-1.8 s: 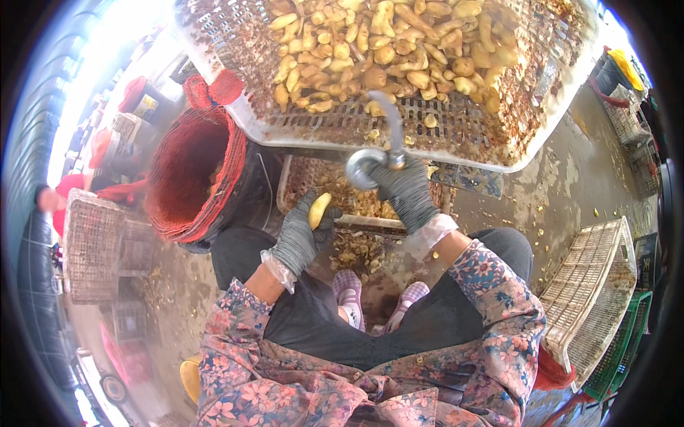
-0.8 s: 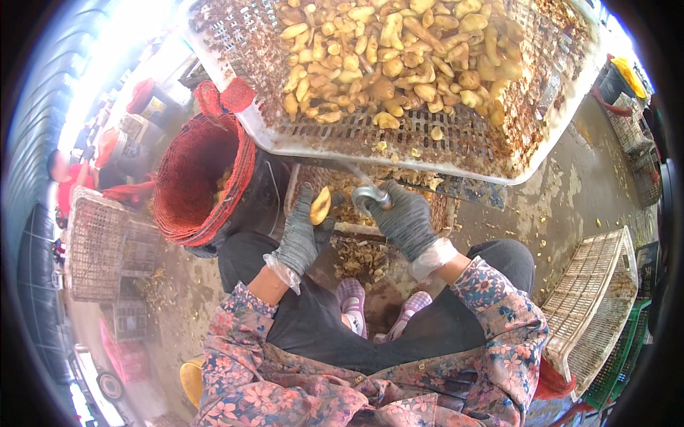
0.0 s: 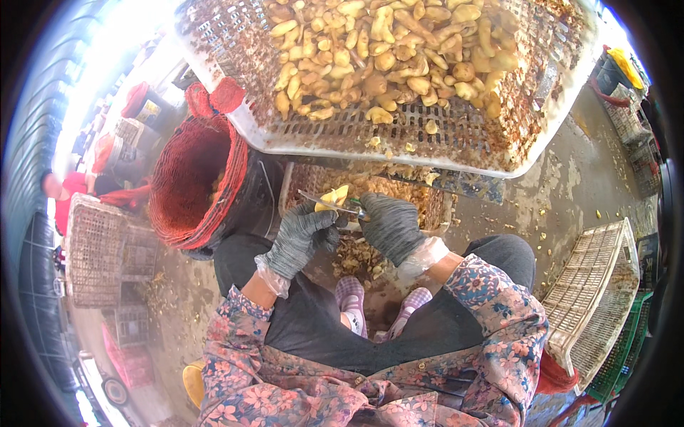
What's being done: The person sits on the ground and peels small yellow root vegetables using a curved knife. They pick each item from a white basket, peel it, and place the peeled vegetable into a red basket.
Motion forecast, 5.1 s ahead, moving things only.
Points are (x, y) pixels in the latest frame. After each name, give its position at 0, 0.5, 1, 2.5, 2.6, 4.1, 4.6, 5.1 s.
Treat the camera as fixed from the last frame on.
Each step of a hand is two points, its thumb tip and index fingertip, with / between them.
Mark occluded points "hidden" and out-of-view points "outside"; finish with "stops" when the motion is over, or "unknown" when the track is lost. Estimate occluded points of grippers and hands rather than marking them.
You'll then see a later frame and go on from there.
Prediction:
curved knife with wooden handle: (342, 209) (333, 220) (337, 225) (336, 204) (335, 203) (340, 207) (356, 201) (337, 157)
round metal peeler: (356, 207) (352, 217) (356, 209) (353, 192) (352, 191) (360, 201) (365, 202) hidden
forked yellow root piece: (332, 199) (334, 206) (334, 212) (330, 194) (330, 194) (337, 198) (342, 190) (329, 150)
left hand: (339, 225)/(337, 208) (344, 222)/(338, 198) (342, 230)/(336, 219) (343, 207)/(338, 200) (343, 207)/(338, 200) (346, 211)/(345, 203) (348, 206)/(349, 201) (329, 156)/(329, 148)
right hand: (363, 218)/(368, 207) (361, 226)/(358, 212) (366, 226)/(365, 205) (368, 204)/(367, 191) (368, 204)/(367, 191) (372, 213)/(371, 199) (372, 209)/(373, 199) (346, 181)/(355, 172)

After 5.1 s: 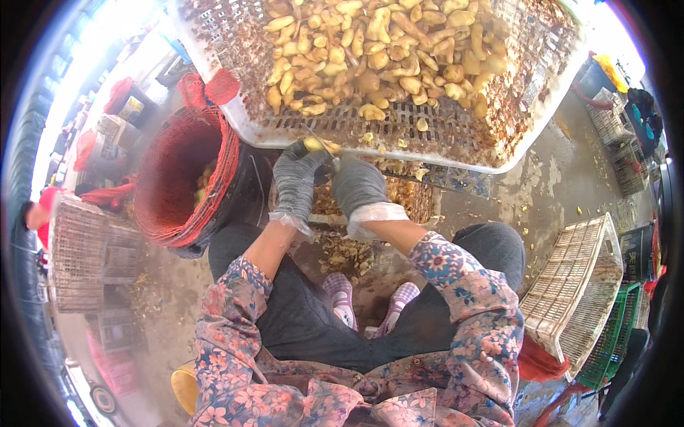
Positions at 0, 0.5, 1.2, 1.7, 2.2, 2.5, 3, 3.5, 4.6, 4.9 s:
curved knife with wooden handle: (328, 153) (318, 137) (320, 133) hidden hidden hidden (331, 147) (371, 144) (392, 172) (397, 169)
round metal peeler: hidden hidden hidden hidden hidden hidden (319, 182) (360, 184) (381, 199) (378, 195)
forked yellow root piece: (321, 145) (316, 136) (321, 134) (324, 137) (324, 136) (319, 136) (293, 146) (239, 166) hidden hidden
small cut yellow root piece: hidden hidden hidden hidden hidden hidden (336, 132) (336, 132) (312, 162) (326, 180)
left hand: (321, 151)/(320, 143) (305, 136)/(304, 131) (309, 133)/(308, 132) (313, 125)/(312, 127) (313, 125)/(309, 126) (310, 126)/(311, 127) (283, 141)/(293, 136) (248, 175)/(229, 153) (304, 171)/(313, 156) (322, 193)/(322, 166)
right hand: (337, 176)/(345, 168) (325, 170)/(331, 159) (326, 165)/(329, 155) (323, 163)/(330, 159) (324, 170)/(330, 163) (325, 171)/(328, 161) (318, 172)/(326, 174) (359, 178)/(371, 184) (378, 202)/(390, 194) (380, 197)/(388, 187)

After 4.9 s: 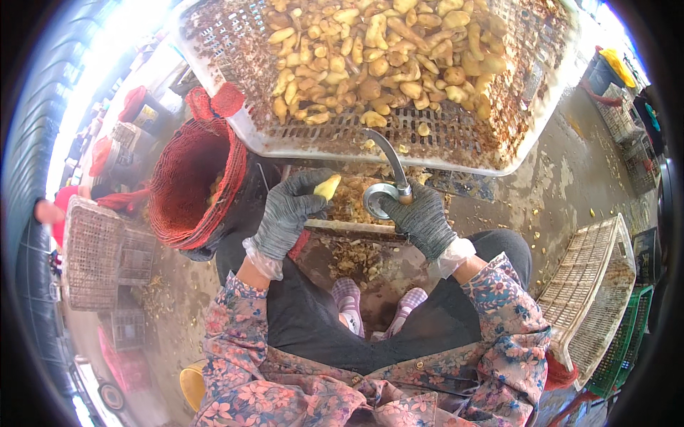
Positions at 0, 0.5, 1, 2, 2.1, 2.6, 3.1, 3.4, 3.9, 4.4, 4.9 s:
curved knife with wooden handle: (399, 175) (408, 168) (406, 169) (436, 166) (433, 163) (417, 163) (414, 151) (392, 157) (391, 160) (411, 152) (398, 151)
round metal peeler: (381, 201) (380, 195) (379, 196) (408, 190) (406, 189) (381, 192) (381, 178) (363, 188) (359, 191) (376, 177) (370, 179)
knobby yellow root piece: (373, 120) (373, 120) (373, 120) (363, 112) (352, 119) (334, 201) (338, 215) (335, 217) (333, 216) (340, 214) (334, 216)
left hand: (323, 199)/(324, 173) (318, 211)/(322, 174) (321, 207)/(323, 183) (364, 117)/(354, 113) (348, 121)/(347, 118) (340, 214)/(334, 188) (345, 225)/(335, 202) (338, 228)/(332, 198) (335, 226)/(333, 199) (345, 226)/(339, 199) (335, 228)/(330, 207)
right hand: (382, 203)/(391, 193) (380, 199)/(387, 193) (379, 193)/(388, 188) (409, 192)/(416, 186) (402, 192)/(410, 181) (383, 189)/(386, 187) (381, 176)/(387, 175) (371, 178)/(377, 181) (366, 180)/(369, 190) (371, 181)/(374, 182) (372, 174)/(379, 177)

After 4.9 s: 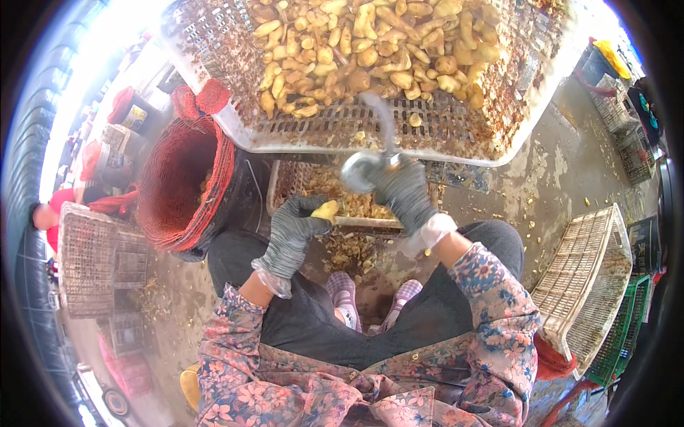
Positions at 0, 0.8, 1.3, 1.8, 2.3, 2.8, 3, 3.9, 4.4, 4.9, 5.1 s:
curved knife with wooden handle: (389, 143) (368, 162) (391, 156) (370, 165) (369, 162) (376, 168) (395, 158) (384, 156) (376, 161) (397, 152) (401, 147)
round metal peeler: (361, 172) (338, 198) (357, 188) (345, 196) (342, 196) (351, 195) (358, 190) (362, 190) (350, 195) (363, 180) (371, 173)
knobby yellow root piece: (325, 211) (319, 218) (312, 205) (319, 208) (319, 212) (313, 202) (313, 203) (337, 232) (318, 218) stops
left hand: (327, 223)/(321, 202) (319, 219)/(323, 198) (312, 218)/(313, 191) (330, 219)/(316, 197) (330, 223)/(314, 199) (309, 209)/(314, 188) (315, 217)/(312, 186) (332, 236)/(337, 218) (326, 228)/(316, 205) stops
right hand: (363, 167)/(370, 169) (342, 188)/(350, 188) (362, 178)/(367, 179) (345, 189)/(352, 189) (351, 183)/(358, 183) (352, 191)/(358, 184) (359, 187)/(363, 187) (361, 186)/(368, 189) (354, 182)/(360, 189) (359, 180)/(366, 180) (366, 169)/(372, 170)

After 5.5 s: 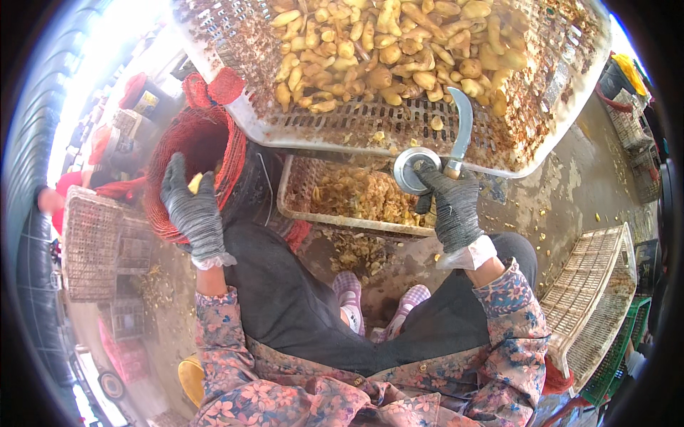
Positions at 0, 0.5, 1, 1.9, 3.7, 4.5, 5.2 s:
curved knife with wooden handle: (460, 148) (446, 164) (426, 160) (404, 159) (369, 182) (432, 147) (386, 163)
round metal peeler: (416, 171) (408, 187) (388, 185) (368, 193) (385, 197) (401, 167) (357, 205)
elongated yellow root piece: (324, 106) (329, 101) (333, 170) (339, 215) (296, 209) (305, 209) (326, 223)
left hand: (211, 170)/(192, 149) (323, 108)/(322, 96) (316, 173)/(325, 162) (331, 226)/(338, 201) (286, 207)/(306, 193) (302, 210)/(315, 198) (330, 235)/(325, 208)
right hand: (417, 167)/(418, 169) (414, 186)/(417, 183) (390, 181)/(395, 177) (385, 171)/(388, 176) (384, 199)/(394, 193) (394, 168)/(400, 157) (366, 183)/(373, 187)

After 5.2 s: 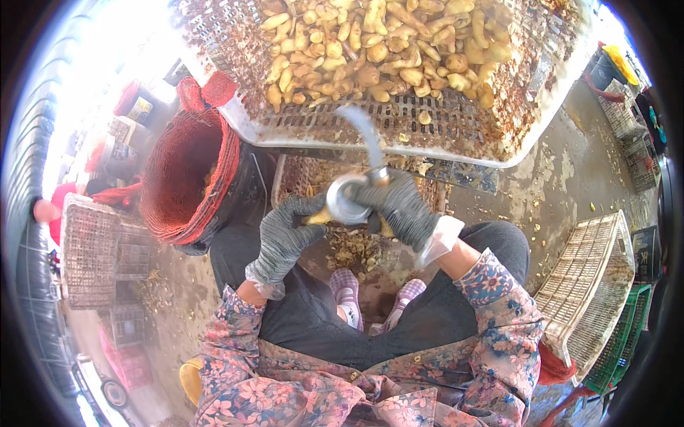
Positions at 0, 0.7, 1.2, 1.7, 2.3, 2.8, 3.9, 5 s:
curved knife with wooden handle: (375, 158) (366, 159) (376, 162) (392, 165) (337, 213) (334, 215) (350, 198) (373, 182)
round metal peeler: (348, 200) (347, 198) (345, 184) (357, 177) (355, 208) (353, 207) (360, 204) (361, 207)
elongated yellow root piece: (318, 217) (323, 220) (329, 206) (320, 189) (327, 198) (327, 198) (314, 198) (314, 207)
left hand: (324, 230)/(318, 204) (326, 223)/(320, 186) (337, 215)/(310, 165) (337, 201)/(334, 194) (338, 222)/(334, 215) (336, 221)/(335, 218) (320, 212)/(330, 201) (320, 215)/(309, 194)
right hand: (357, 177)/(363, 181) (352, 179)/(362, 187) (348, 177)/(348, 186) (366, 171)/(365, 177) (372, 218)/(370, 204) (370, 218)/(368, 206) (364, 207)/(375, 202) (365, 208)/(373, 197)

